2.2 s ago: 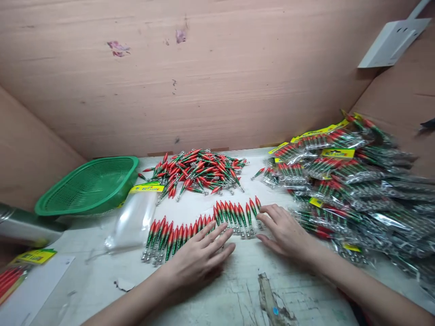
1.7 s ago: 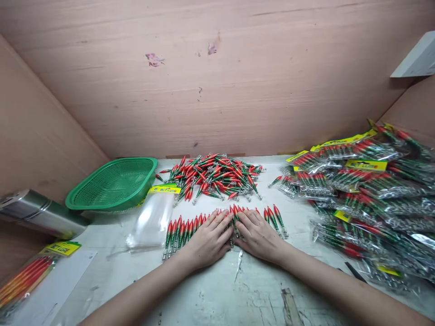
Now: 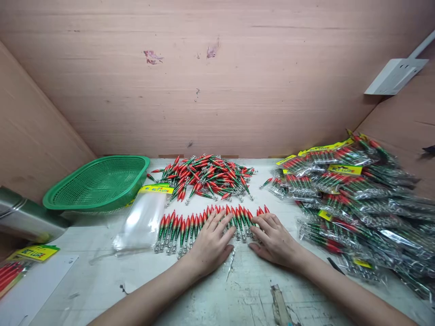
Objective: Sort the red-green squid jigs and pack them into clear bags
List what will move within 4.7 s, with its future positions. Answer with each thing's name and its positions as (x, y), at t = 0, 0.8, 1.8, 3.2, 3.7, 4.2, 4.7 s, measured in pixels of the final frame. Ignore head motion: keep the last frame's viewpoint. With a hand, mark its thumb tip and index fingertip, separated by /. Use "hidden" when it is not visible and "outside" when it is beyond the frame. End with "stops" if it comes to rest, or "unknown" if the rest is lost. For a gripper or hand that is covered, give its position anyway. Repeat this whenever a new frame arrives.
red-handled pliers: hidden hidden (390, 312) (390, 312) (390, 312) (390, 312) (397, 318)
red-green squid jig: hidden hidden (231, 213) (227, 262) stops
red-green squid jig: hidden (245, 182) (248, 211) (253, 227) (273, 287) outside outside
left hand: (231, 243)/(235, 230) (237, 176)/(237, 175) (232, 204)/(232, 193) (232, 236)/(231, 229) (270, 265)/(261, 271) (300, 313)/(314, 306) outside
right hand: (252, 239)/(251, 233) (240, 179)/(241, 178) (248, 202)/(248, 203) (246, 215)/(251, 212) (272, 268)/(283, 272) (385, 285)/(378, 297) (386, 312)/(384, 317)

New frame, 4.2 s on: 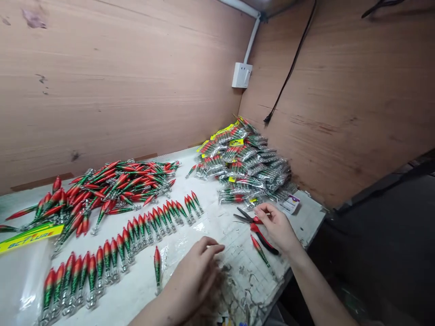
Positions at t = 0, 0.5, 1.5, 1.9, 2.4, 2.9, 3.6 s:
red-handled pliers: (255, 225) (260, 224) (225, 283) (219, 285) (216, 286) (216, 284) (214, 282)
red-green squid jig: (262, 254) (242, 255) (185, 259) (184, 262) (181, 264) (184, 261) (184, 258)
left hand: (217, 262)/(226, 249) (256, 260)/(255, 261) (186, 268)/(193, 251) (188, 270)/(189, 255) (188, 273)/(185, 264) (186, 268)/(190, 253) (181, 268)/(187, 246)
right hand: (255, 209)/(257, 217) (262, 223)/(262, 226) (222, 297)/(223, 303) (216, 297)/(219, 306) (212, 300)/(211, 307) (210, 297)/(207, 303) (205, 295)/(201, 297)

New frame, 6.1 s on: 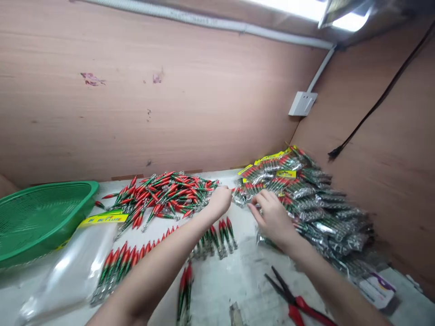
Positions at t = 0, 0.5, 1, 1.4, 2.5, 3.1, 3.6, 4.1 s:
red-green squid jig: (231, 192) (230, 187) (162, 194) (121, 218) (136, 237) (138, 243) (139, 245) (142, 248)
red-green squid jig: hidden hidden (208, 188) (197, 175) (200, 226) (192, 233) (203, 289) (213, 289)
left hand: (234, 201)/(233, 195) (235, 185)/(232, 182) (171, 195)/(174, 193) (143, 217)/(148, 214) (161, 231)/(165, 222) (166, 237)/(174, 226) (167, 239)/(171, 233) (170, 240)/(175, 234)
right hand: (253, 205)/(254, 213) (249, 182)/(249, 189) (202, 189)/(204, 185) (193, 178)/(197, 182) (195, 224)/(197, 223) (188, 229)/(189, 228) (197, 281)/(202, 282) (181, 261)/(184, 270)

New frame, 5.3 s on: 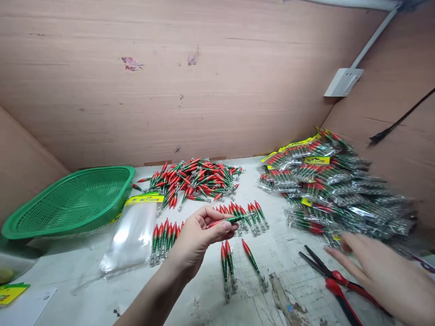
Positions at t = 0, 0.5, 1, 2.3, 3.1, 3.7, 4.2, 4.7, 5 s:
red-handled pliers: (334, 281) (342, 282) (302, 287) (282, 279) (277, 279) (293, 275) (308, 272) (315, 276) (325, 286)
red-green squid jig: (231, 220) (240, 225) (241, 235) (246, 238) (246, 239) (248, 240) (213, 209) (213, 282) (214, 276)
left hand: (234, 223)/(221, 221) (241, 227)/(239, 228) (246, 244)/(247, 236) (250, 248)/(254, 235) (251, 250)/(251, 238) (253, 247)/(257, 243) (218, 216)/(225, 206) (211, 268)/(219, 277) (254, 263)/(258, 256)
right hand: (330, 255)/(344, 263) (344, 299)/(345, 296) (293, 298)/(291, 300) (274, 291)/(268, 290) (268, 296)/(262, 273) unknown

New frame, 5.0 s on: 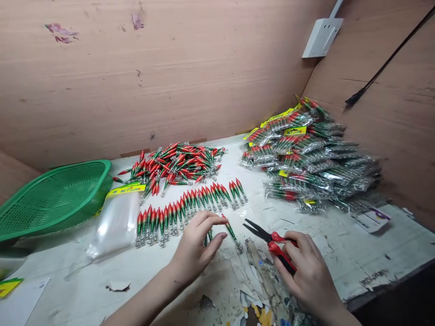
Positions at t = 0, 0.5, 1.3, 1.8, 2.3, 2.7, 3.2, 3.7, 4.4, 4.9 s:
red-handled pliers: (273, 242) (276, 267) (249, 282) (254, 254) (285, 230) stops
red-green squid jig: hidden hidden hidden hidden hidden hidden (138, 155) (143, 150) (169, 184) (178, 209)
red-green squid jig: hidden hidden hidden hidden hidden hidden (181, 153) (202, 156) (208, 183) (197, 205)
left hand: (222, 233)/(226, 226) (253, 257)/(243, 264) (218, 267)/(220, 271) (175, 251)/(179, 261) (128, 212)/(135, 206) (163, 169)/(169, 170) (147, 155)/(148, 150) (147, 142)/(146, 140) (169, 174)/(172, 163) (184, 197)/(186, 182)
right hand: (277, 253)/(281, 256) (288, 276)/(285, 276) (267, 290)/(267, 297) (267, 265)/(266, 262) unknown

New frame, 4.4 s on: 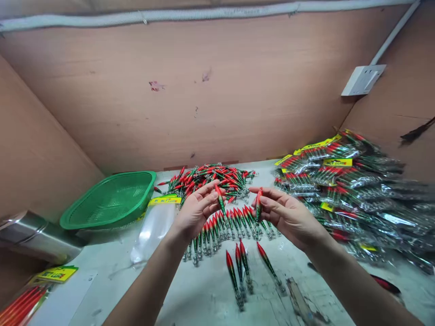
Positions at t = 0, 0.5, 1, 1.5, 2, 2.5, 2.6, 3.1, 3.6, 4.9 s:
red-handled pliers: (377, 282) (377, 282) (377, 282) (377, 282) (377, 282) (377, 282) (377, 282) (350, 283) outside outside
red-green squid jig: (221, 201) (232, 228) (235, 227) (234, 225) (222, 280) (239, 291) (239, 291) hidden hidden hidden
red-green squid jig: (258, 206) (248, 227) (250, 226) (251, 225) (264, 231) (266, 273) (265, 267) (254, 264) (254, 268) (251, 275)
left hand: (218, 192)/(218, 182) (234, 216)/(233, 202) (234, 217)/(233, 200) (234, 217)/(233, 200) (223, 264)/(222, 250) (262, 251)/(255, 257) (259, 245)/(252, 251) (251, 235)/(245, 236) (255, 241)/(243, 242) (258, 252)/(249, 252)
right hand: (261, 198)/(254, 192) (250, 216)/(249, 211) (252, 216)/(249, 210) (251, 213)/(246, 208) (265, 220)/(259, 214) (271, 253)/(274, 258) (300, 255)/(302, 261) (361, 309)/(354, 295) outside outside

